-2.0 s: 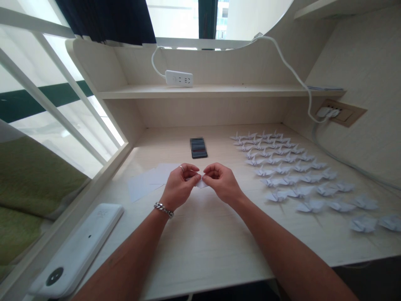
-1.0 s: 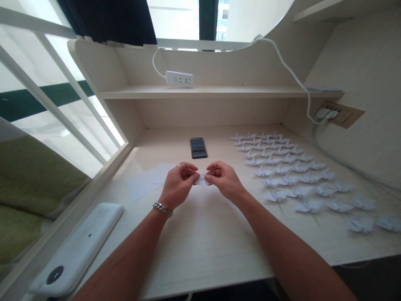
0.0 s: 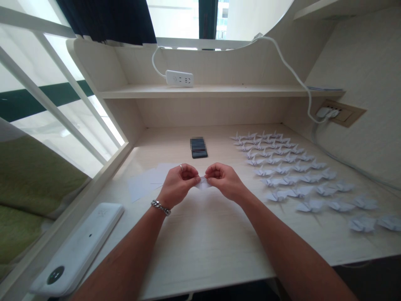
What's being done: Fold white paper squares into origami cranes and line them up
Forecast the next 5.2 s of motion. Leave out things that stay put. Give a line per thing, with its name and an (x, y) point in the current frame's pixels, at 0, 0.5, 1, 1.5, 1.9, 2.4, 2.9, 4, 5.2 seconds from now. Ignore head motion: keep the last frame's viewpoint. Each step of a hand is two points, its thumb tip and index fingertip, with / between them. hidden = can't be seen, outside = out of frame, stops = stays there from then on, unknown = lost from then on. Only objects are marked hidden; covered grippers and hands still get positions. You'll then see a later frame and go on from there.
partly folded white paper crane: (202, 182) (203, 179) (201, 173) (203, 174) (201, 176) (202, 180) stops
left hand: (202, 180)/(198, 176) (201, 177)/(198, 172) (197, 173)/(195, 170) (203, 174)/(206, 171) (201, 175)/(202, 172) (204, 177)/(203, 176) (202, 180)/(202, 178) (203, 180)/(202, 178) (201, 175)/(199, 172)
right hand: (207, 180)/(206, 174) (207, 177)/(208, 172) (216, 167)/(213, 166) (202, 171)/(200, 171) (203, 174)/(203, 174) (202, 176)/(202, 175) (201, 179)/(202, 177) (203, 176)/(202, 176) (204, 178)/(203, 181)

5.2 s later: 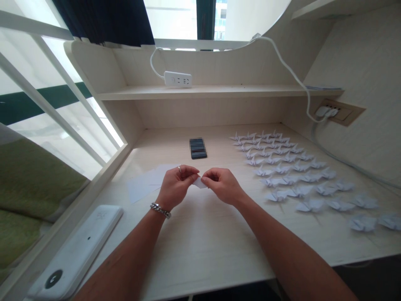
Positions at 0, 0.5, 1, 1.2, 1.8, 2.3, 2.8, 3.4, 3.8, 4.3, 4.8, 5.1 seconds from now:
left hand: (200, 176)/(198, 173) (199, 176)/(198, 178) (198, 175)/(198, 178) (198, 176)/(198, 179) (198, 177)/(198, 179) (201, 180)/(201, 184) (193, 177)/(193, 180) (201, 176)/(199, 178) (204, 178)/(200, 173) stops
right hand: (203, 179)/(202, 183) (203, 178)/(202, 182) (205, 177)/(203, 179) (204, 178)/(202, 180) (209, 180)/(205, 181) (205, 180)/(204, 184) (211, 174)/(211, 178) (204, 181)/(203, 184) (204, 177)/(205, 180) (202, 178)/(204, 178) (204, 176)/(202, 170) (203, 176)/(202, 175)

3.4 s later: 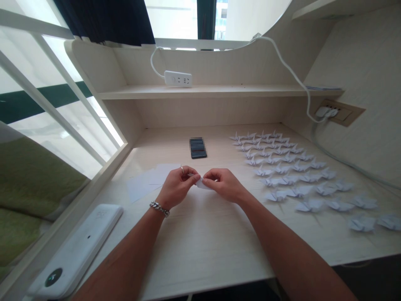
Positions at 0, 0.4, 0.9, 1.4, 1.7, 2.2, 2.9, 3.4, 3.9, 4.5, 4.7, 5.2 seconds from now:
partly folded white paper crane: (201, 183) (202, 175) (202, 177) (202, 175) (200, 176) (201, 180) stops
right hand: (204, 180)/(203, 183) (204, 177)/(205, 179) (202, 178)/(203, 178) (203, 176)/(202, 170) (203, 175)/(202, 174) (200, 179)/(200, 179) (201, 178)/(202, 176) stops

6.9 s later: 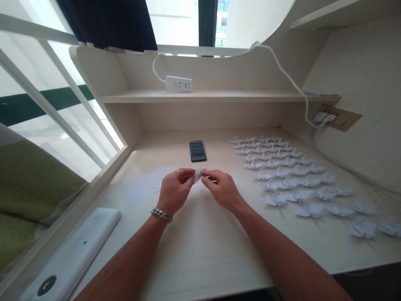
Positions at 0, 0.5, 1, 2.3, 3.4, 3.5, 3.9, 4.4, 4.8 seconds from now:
partly folded white paper crane: (197, 176) (202, 175) (201, 182) (201, 183) (202, 181) (200, 182) (200, 186) stops
left hand: (198, 177)/(197, 173) (199, 177)/(198, 171) (204, 181)/(203, 181) (200, 182)/(201, 179) (203, 181)/(198, 176) (202, 180)/(198, 178) (200, 184)/(199, 183) (200, 183)/(196, 181) (201, 183)/(196, 181)
right hand: (203, 178)/(199, 175) (203, 175)/(205, 174) (201, 181)/(202, 180) (202, 182)/(201, 179) (203, 180)/(201, 180) (203, 180)/(201, 181) (204, 185)/(201, 189) (208, 186)/(204, 190) (211, 185)/(206, 188)

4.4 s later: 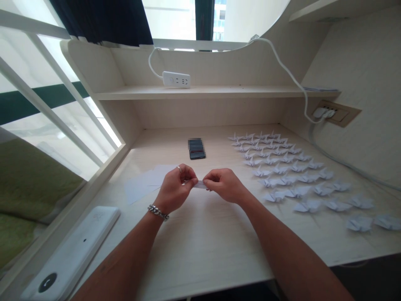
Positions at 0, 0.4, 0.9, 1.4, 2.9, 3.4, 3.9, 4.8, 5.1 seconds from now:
partly folded white paper crane: (200, 184) (201, 184) (200, 186) (200, 171) (200, 175) (200, 175) (200, 175) (200, 172) (202, 167)
left hand: (199, 180)/(195, 179) (199, 180)/(194, 178) (201, 183)/(197, 181) (193, 172)/(190, 167) (200, 175)/(196, 175) (201, 175)/(196, 176) (200, 175)/(196, 176) (200, 176)/(199, 176) (201, 176)/(206, 174)
right hand: (206, 183)/(203, 187) (209, 182)/(204, 185) (203, 184)/(202, 188) (206, 170)/(205, 173) (200, 176)/(201, 175) (200, 176)/(200, 175) (199, 176)/(200, 175) (201, 176)/(198, 174) (200, 173)/(200, 169)

